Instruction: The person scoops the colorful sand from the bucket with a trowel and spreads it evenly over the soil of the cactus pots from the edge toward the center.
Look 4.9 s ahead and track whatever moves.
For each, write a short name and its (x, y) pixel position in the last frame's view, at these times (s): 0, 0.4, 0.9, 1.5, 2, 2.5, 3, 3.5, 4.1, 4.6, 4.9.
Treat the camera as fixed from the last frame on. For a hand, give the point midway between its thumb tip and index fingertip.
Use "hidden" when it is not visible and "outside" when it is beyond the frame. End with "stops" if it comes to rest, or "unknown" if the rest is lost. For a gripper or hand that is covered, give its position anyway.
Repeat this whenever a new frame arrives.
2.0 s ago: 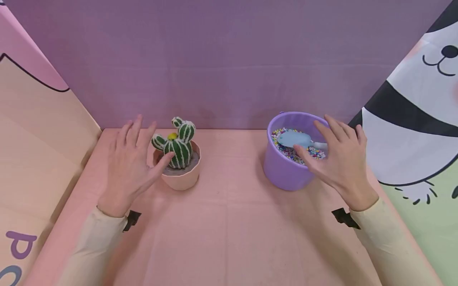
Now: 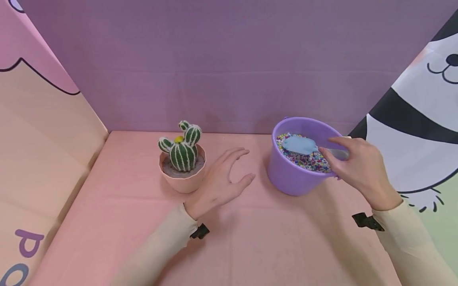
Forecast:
light blue trowel: (313, 147) (313, 147) (312, 147) (311, 146) (321, 150) (334, 152) (332, 156) (321, 155) (308, 152) (311, 152) (314, 150)
left hand: (259, 161) (266, 155) (278, 150) (286, 147) (286, 147) (286, 148) (286, 142) stops
right hand: (330, 146) (332, 149) (330, 151) (327, 152) (338, 153) (353, 154) (351, 157) (338, 156) (325, 154) (329, 153) (333, 152)

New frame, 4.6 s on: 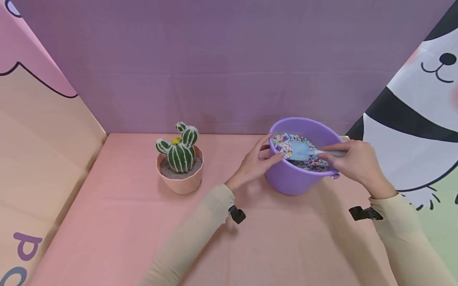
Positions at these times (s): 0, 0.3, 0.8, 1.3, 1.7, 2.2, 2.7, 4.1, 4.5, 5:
light blue trowel: (307, 152) (310, 149) (315, 147) (317, 148) (317, 148) (316, 148) (314, 148) stops
left hand: (284, 144) (284, 144) (284, 143) (284, 144) (284, 143) (283, 144) (275, 144) (250, 164) (229, 165) (194, 162)
right hand: (325, 153) (329, 152) (337, 149) (339, 150) (340, 150) (340, 150) (337, 150) (333, 149) stops

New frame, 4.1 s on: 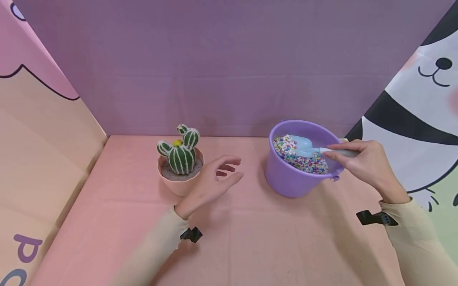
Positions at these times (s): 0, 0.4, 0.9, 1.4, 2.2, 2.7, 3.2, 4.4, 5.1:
light blue trowel: (310, 149) (310, 149) (310, 149) (308, 149) (304, 147) (300, 146) (296, 144) (286, 146) (277, 147)
left hand: (250, 166) (230, 167) (195, 164) (157, 154) (166, 157) (171, 158) stops
right hand: (333, 151) (333, 151) (332, 151) (331, 151) (326, 150) (322, 148) (317, 146) (307, 148) (298, 148)

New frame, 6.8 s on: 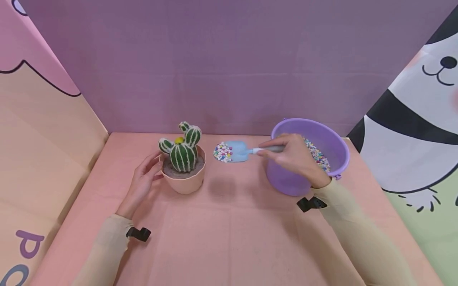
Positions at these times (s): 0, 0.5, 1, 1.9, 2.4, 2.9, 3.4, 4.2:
light blue trowel: (245, 152) (237, 152) (230, 154) (225, 153) stops
left hand: (173, 156) (174, 156) (174, 156) (180, 161) stops
right hand: (266, 150) (258, 150) (250, 152) (243, 150) (242, 150) (242, 149) (240, 149) (238, 148)

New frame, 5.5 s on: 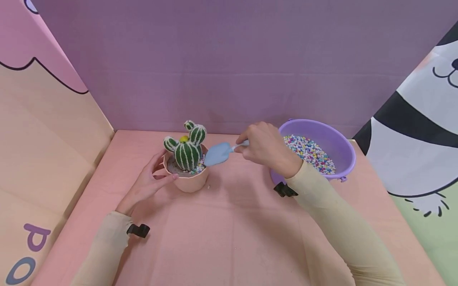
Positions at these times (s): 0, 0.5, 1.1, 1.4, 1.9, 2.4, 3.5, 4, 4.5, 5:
light blue trowel: (228, 150) (231, 151) (234, 154) (235, 152) (246, 147) (255, 144) (287, 141) (306, 142) (321, 148) (324, 155)
left hand: (183, 161) (183, 160) (180, 154) (174, 149) (178, 146) (201, 150) (247, 162) (265, 159) (282, 152) (292, 149)
right hand: (244, 147) (248, 150) (252, 154) (256, 152) (266, 149) (275, 149) (306, 147) (322, 148) (338, 153) (339, 157)

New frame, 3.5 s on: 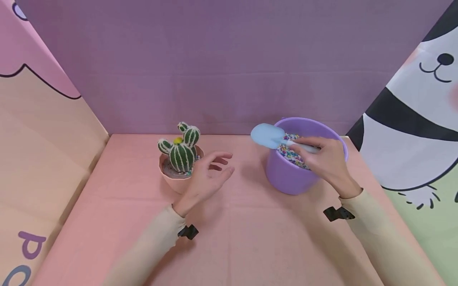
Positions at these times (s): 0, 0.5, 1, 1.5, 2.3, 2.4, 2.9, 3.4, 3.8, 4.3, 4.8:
light blue trowel: (281, 140) (299, 140) (314, 145) (317, 152) (332, 154) (329, 154) (307, 155) (305, 155) (309, 155) (315, 148) (318, 147)
left hand: (241, 162) (259, 158) (276, 151) (285, 148) stops
right hand: (299, 144) (315, 146) (330, 150) (331, 153) (344, 153) (342, 152) (321, 155) (319, 155) (322, 155) (332, 150) (335, 151)

